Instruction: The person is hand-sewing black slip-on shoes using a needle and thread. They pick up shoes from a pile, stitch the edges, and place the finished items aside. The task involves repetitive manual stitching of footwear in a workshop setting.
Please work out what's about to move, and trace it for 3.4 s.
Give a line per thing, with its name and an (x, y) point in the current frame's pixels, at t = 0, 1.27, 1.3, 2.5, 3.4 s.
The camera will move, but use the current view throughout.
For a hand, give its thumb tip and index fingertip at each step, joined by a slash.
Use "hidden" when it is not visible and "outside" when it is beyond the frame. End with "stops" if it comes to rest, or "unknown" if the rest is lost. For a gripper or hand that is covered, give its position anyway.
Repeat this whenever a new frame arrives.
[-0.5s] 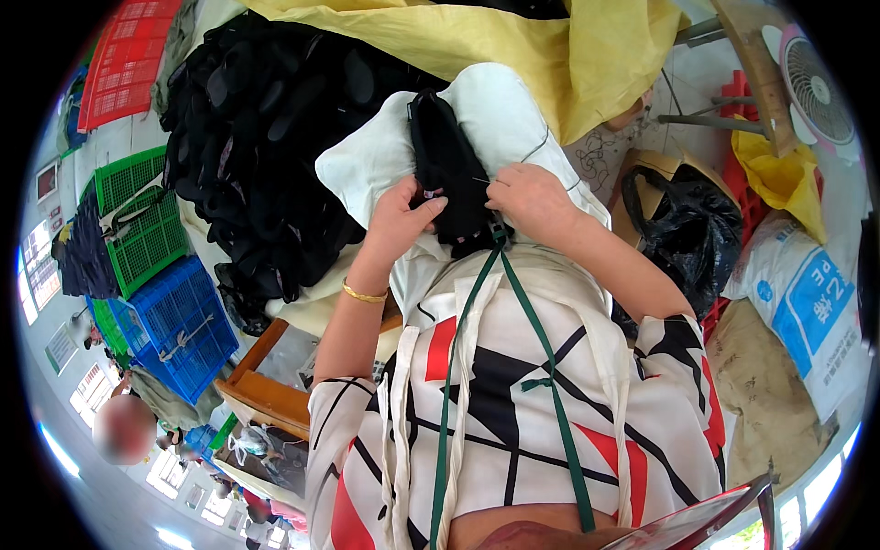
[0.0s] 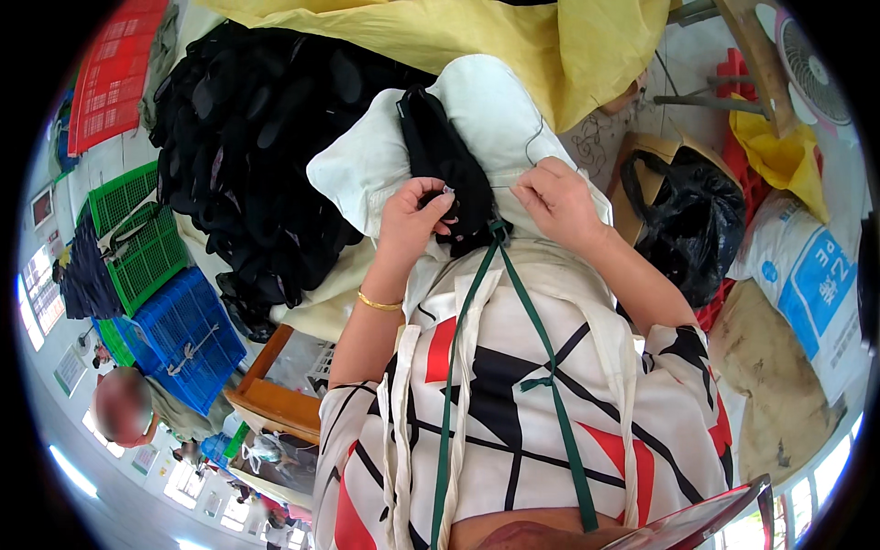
sewing needle with black thread: (513, 188) (460, 193) (460, 193) (476, 189) (456, 192)
left hand: (448, 192)/(447, 187) (433, 185)/(443, 189) (433, 185)/(443, 189) (455, 193)/(456, 190) (469, 201)/(465, 195)
right hand: (520, 190)/(529, 189) (476, 196)/(470, 191) (476, 196)/(470, 191) (480, 197)/(469, 198) (459, 197)/(459, 183)

